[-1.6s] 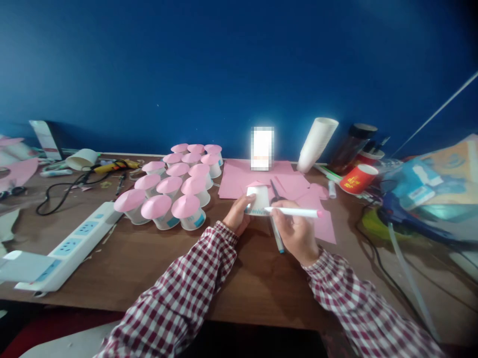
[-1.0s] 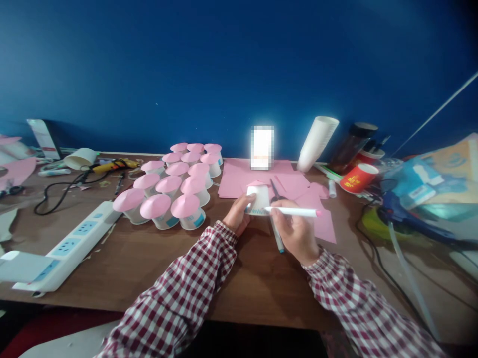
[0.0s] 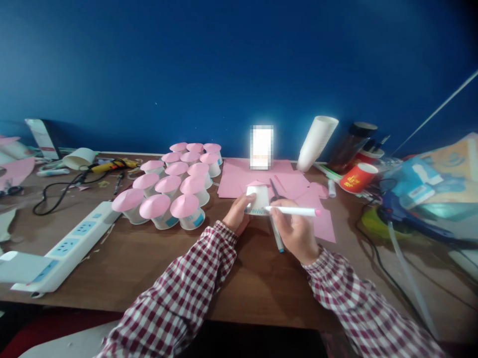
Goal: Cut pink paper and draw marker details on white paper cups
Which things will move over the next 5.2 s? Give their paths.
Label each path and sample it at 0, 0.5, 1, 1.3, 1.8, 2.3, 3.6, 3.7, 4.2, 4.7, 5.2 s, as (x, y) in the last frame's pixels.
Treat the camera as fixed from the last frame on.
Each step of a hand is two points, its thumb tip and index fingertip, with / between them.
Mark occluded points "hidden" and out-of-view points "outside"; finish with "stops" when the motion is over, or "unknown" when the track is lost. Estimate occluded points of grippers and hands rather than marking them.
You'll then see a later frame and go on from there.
right hand: (274, 208)/(271, 209) (274, 209)/(275, 210) (277, 206)/(275, 205) (274, 210)/(274, 204) (275, 207)/(274, 210) (275, 207)/(273, 210) (274, 207)/(273, 210) (274, 207)/(273, 210) (276, 206)/(276, 208) (285, 199)/(282, 190) (280, 204)/(275, 197)

